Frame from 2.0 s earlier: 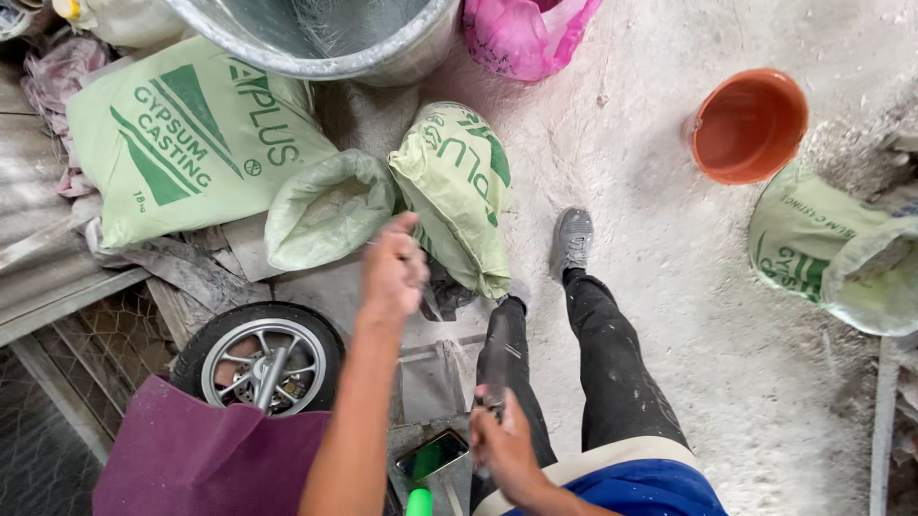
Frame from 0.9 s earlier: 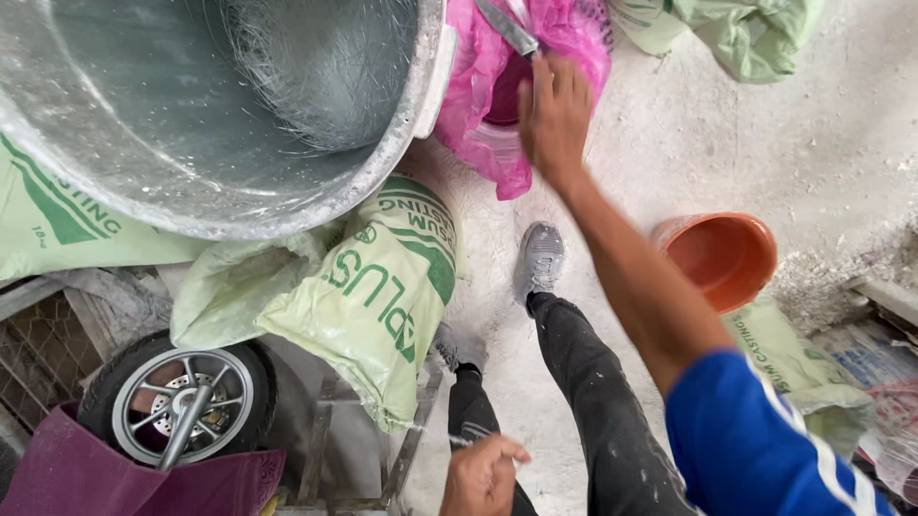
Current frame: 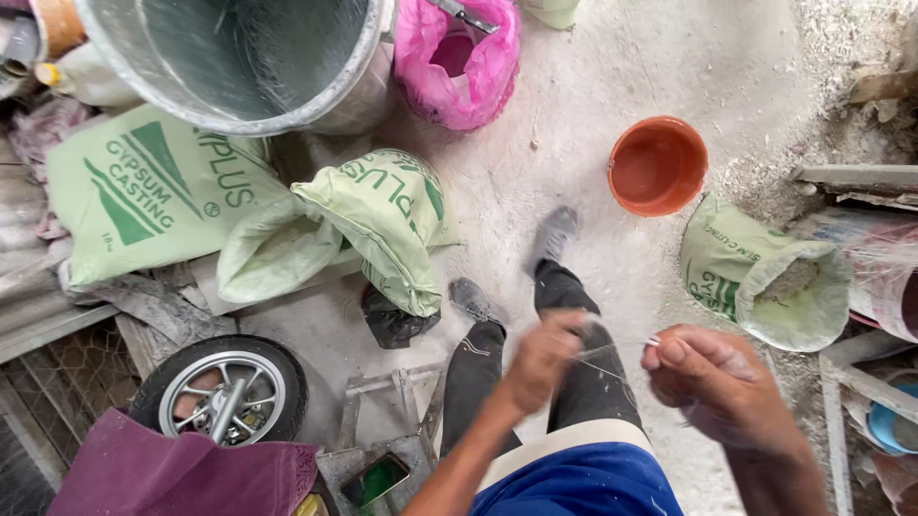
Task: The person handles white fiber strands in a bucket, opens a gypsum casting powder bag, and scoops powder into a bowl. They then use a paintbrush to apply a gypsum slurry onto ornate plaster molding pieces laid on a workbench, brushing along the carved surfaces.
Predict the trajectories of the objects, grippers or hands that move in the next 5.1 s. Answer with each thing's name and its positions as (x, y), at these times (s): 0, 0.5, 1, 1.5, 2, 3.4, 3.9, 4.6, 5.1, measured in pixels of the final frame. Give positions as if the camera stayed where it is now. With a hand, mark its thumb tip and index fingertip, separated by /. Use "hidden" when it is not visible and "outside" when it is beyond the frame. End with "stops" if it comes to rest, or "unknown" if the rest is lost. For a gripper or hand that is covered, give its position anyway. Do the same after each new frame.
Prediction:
white string: (610, 351) (736, 327) (819, 312) (853, 285) hidden hidden hidden hidden hidden
left hand: (569, 343)/(578, 329) (691, 300)/(683, 330) (738, 298)/(718, 293) (631, 315)/(616, 313) (633, 319)/(619, 316) (390, 270)/(357, 258) (385, 256)/(370, 240) (348, 264)/(346, 250) (361, 290)/(335, 255)
right hand: (678, 349)/(656, 364) (781, 365)/(716, 371) (895, 307)/(879, 313) outside (861, 282)/(865, 274) (370, 236)/(406, 173) (357, 229)/(354, 223) (394, 218)/(399, 207) (378, 207)/(375, 154)

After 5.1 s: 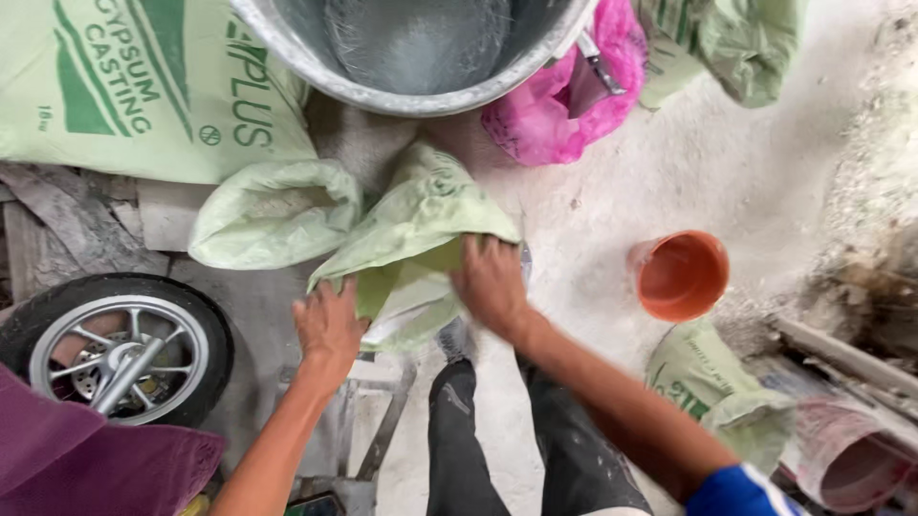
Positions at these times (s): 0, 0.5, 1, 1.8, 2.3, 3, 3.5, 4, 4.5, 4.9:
green gypsum powder bag: (416, 251) (424, 267) (435, 257) (420, 237) (416, 230) (420, 236) (417, 225) (426, 232) (429, 228) (445, 238)
left hand: (371, 325)/(354, 278) (392, 396)/(397, 386) (414, 305)/(424, 295) (330, 274)/(343, 254) (317, 255)/(340, 261) (347, 173)/(341, 156) (439, 156)/(441, 158) (422, 289)/(398, 296) (398, 296)/(383, 292) (400, 277)/(398, 264)
right hand: (446, 266)/(465, 213) (492, 306)/(504, 310) (492, 290)/(461, 269) (465, 243)/(446, 244) (404, 197)/(415, 202) (473, 226)/(478, 200) (452, 244)/(474, 220) (473, 222)/(452, 219) (455, 221)/(458, 221) (492, 235)/(478, 232)

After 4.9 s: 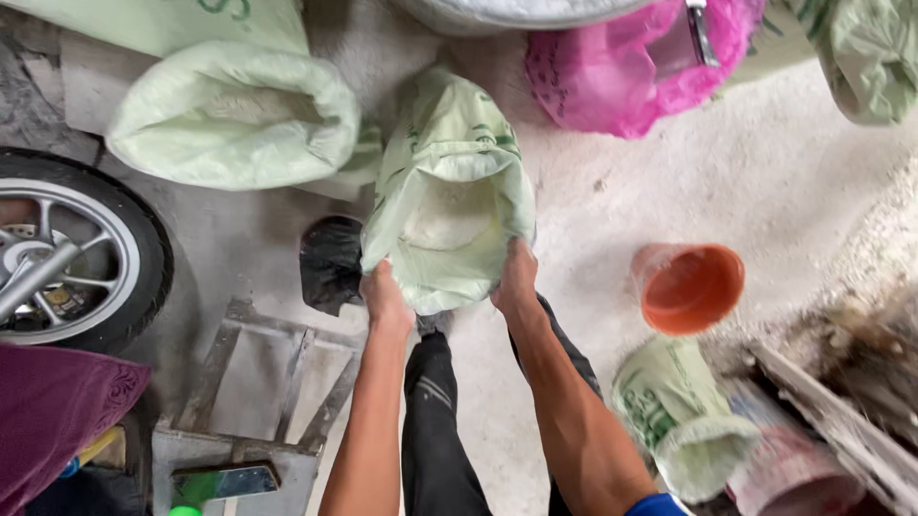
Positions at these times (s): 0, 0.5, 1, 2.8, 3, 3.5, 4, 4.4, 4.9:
green gypsum powder bag: (449, 201) (448, 207) (438, 201) (445, 171) (459, 184) stops
orange plastic bucket: (690, 288) (690, 288) (690, 288) (690, 288) (690, 288) (691, 284) (660, 263) (571, 212) (555, 225)
left hand: (390, 241)/(389, 223) (378, 246)/(388, 236) (358, 188)/(377, 179) (431, 92)/(392, 109) (515, 199)/(506, 191) (655, 274)/(657, 248) (637, 252)/(620, 255) (538, 204)/(522, 204) (496, 252)/(492, 226)
right hand: (516, 216)/(497, 206) (513, 225)/(531, 218) (518, 181)/(543, 136) (528, 83)/(535, 75) (585, 176)/(590, 154) (738, 272)/(732, 284) (710, 253)/(705, 257) (623, 189)/(621, 191) (534, 229)/(541, 206)

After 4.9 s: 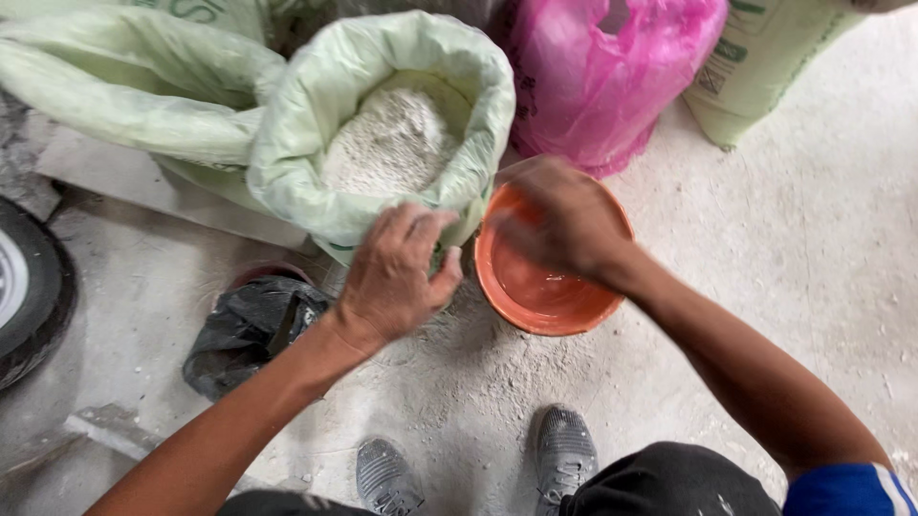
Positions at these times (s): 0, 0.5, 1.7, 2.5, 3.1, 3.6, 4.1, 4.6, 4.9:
green gypsum powder bag: (384, 136) (384, 136) (380, 160) (370, 161) (370, 156) (369, 156) (382, 155) (373, 155) (369, 156)
left hand: (451, 260)/(444, 220) (375, 204)/(323, 172) (369, 213)/(321, 203) (355, 203)/(310, 201) (362, 196)/(321, 199) (358, 199)/(324, 202) (378, 195)/(334, 196) (362, 196)/(320, 197) (357, 193)/(319, 197)
right hand: (507, 223)/(509, 179) (362, 140)/(385, 113) (491, 108)/(446, 132) (555, 235)/(543, 246) (357, 166)/(370, 163) (421, 239)/(429, 234) (471, 124)/(433, 155) (566, 207)/(540, 222) (550, 237)/(566, 261)

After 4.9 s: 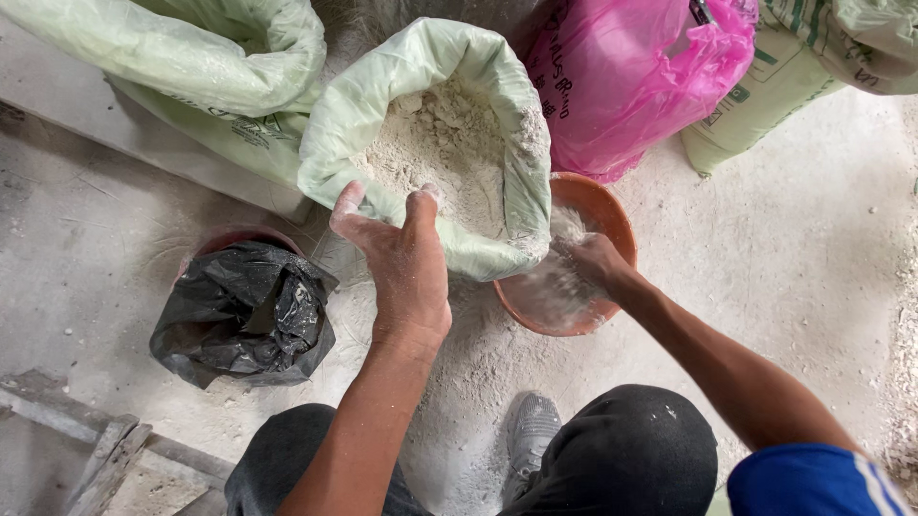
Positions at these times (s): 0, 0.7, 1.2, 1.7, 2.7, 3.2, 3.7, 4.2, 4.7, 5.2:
left hand: (427, 194)/(366, 184) (430, 194)/(369, 185) (445, 187)/(387, 183) (442, 193)/(380, 184) (394, 195)/(365, 185) (397, 194)/(376, 190) (427, 189)/(393, 184) (411, 193)/(376, 185) (407, 194)/(375, 188) (397, 189)/(371, 183)
right hand: (552, 241)/(560, 265) (435, 201)/(434, 174) (464, 182)/(445, 198) (612, 182)/(574, 182) (526, 147)/(542, 174) (442, 224)/(444, 221) (529, 150)/(495, 157) (595, 211)/(567, 215) (553, 247)/(562, 247) (359, 190)/(341, 167)

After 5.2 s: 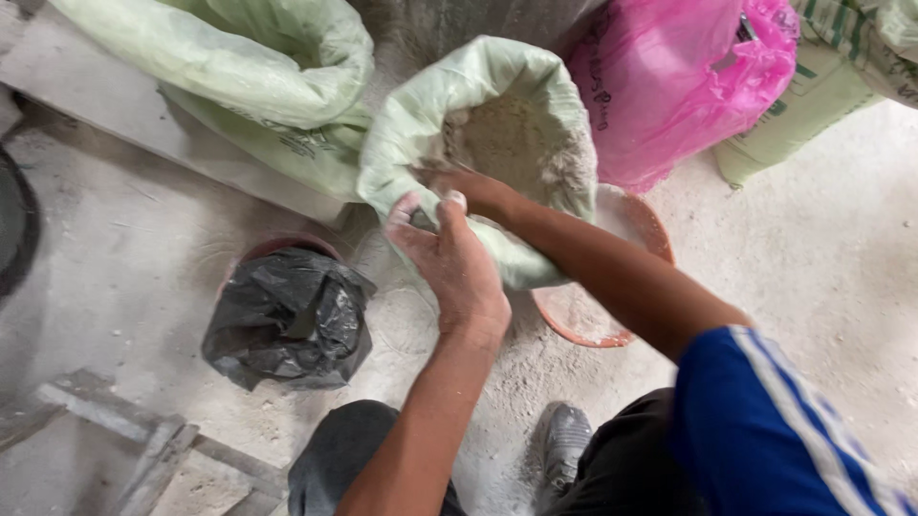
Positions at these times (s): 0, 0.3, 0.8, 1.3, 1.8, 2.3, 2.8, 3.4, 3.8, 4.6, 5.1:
left hand: (452, 201)/(424, 195) (470, 204)/(438, 200) (486, 202)/(445, 198) (467, 202)/(431, 196) (463, 207)/(427, 199) (453, 199)/(426, 191) (459, 200)/(430, 194) (467, 202)/(435, 194) (455, 199)/(411, 186) (545, 231)/(491, 193) (658, 278)/(630, 267)
right hand: (403, 201)/(385, 178) (484, 231)/(479, 236) (584, 173)/(554, 174) (620, 231)/(597, 239) (598, 251)/(613, 256) (419, 103)/(435, 89) (507, 207)/(489, 183) (577, 191)/(551, 163) (599, 240)/(581, 221) (597, 240)/(600, 232) (385, 340)/(376, 323)

